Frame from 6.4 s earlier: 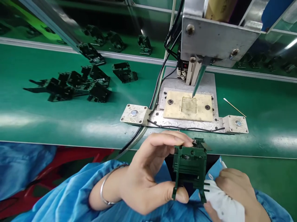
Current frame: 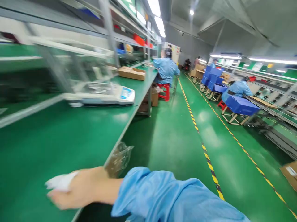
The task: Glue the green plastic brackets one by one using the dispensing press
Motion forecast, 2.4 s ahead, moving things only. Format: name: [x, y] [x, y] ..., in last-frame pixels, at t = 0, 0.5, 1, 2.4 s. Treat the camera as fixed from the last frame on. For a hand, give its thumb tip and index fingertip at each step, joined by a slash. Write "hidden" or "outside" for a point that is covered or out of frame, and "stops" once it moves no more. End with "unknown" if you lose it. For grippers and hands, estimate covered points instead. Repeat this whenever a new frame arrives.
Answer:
white wiping cloth: hidden [43, 202] outside hidden

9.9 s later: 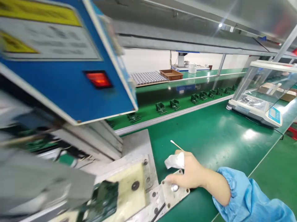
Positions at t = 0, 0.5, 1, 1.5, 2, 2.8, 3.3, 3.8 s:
green plastic bracket: [102, 200] [102, 200] [102, 200] [102, 200] [102, 200] outside hidden hidden
white wiping cloth: [175, 162] [194, 167] [196, 165] [195, 168] [196, 165] [195, 168] hidden outside
right hand: [163, 181]/[167, 170] [181, 178]/[185, 165] [184, 176]/[189, 163] [184, 179]/[188, 165] [185, 177]/[189, 164] [184, 179]/[187, 167] unknown

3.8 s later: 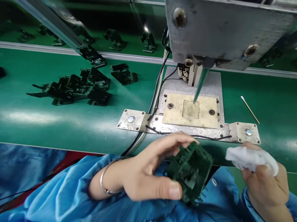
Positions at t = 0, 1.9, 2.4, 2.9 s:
white wiping cloth: [252, 160] hidden [264, 141] [266, 141]

